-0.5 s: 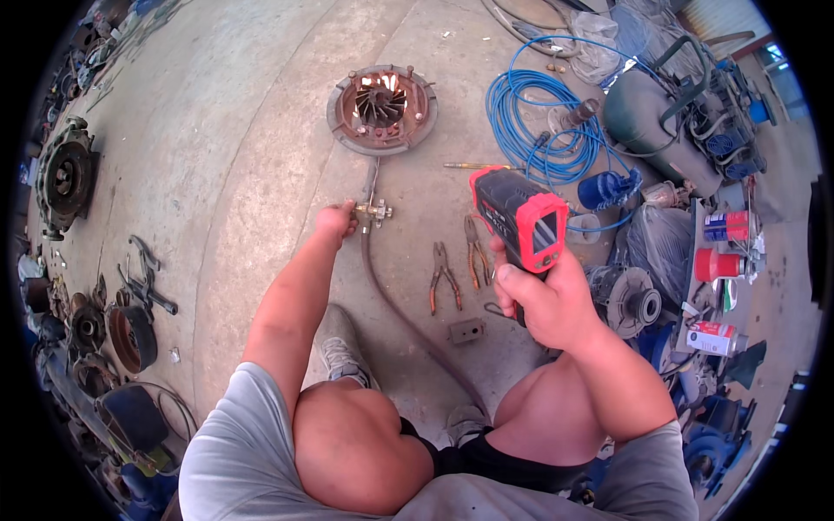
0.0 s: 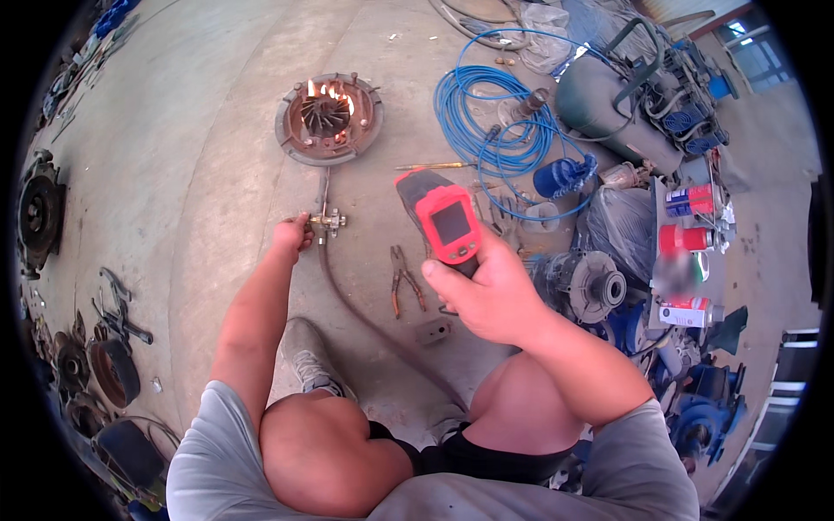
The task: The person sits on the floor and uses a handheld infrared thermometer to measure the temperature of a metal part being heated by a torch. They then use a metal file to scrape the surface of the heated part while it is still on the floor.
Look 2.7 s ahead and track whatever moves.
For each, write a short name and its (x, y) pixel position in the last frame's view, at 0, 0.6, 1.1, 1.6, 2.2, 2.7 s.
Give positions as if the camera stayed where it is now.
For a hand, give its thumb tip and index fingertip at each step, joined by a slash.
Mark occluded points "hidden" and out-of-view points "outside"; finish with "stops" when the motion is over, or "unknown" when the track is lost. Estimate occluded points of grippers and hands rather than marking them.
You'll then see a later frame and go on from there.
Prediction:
red and black infrared thermometer: (440, 221) (586, 306) (606, 389) stops
orange-handled pliers: (405, 277) (405, 277) (405, 277) (405, 277) (399, 274) (405, 239)
orange-handled pliers: (439, 251) (439, 251) (439, 251) (439, 251) (425, 236) (431, 265)
left hand: (307, 213)/(309, 221) (293, 208)/(296, 218) (283, 201)/(273, 204) (358, 232)/(342, 218) (389, 281)/(376, 273) (387, 272)/(371, 274)
right hand: (429, 268)/(436, 253) (574, 354)/(600, 298) (593, 417)/(615, 400) (609, 418)/(640, 401) (417, 252)/(435, 245) (425, 275)/(428, 289)

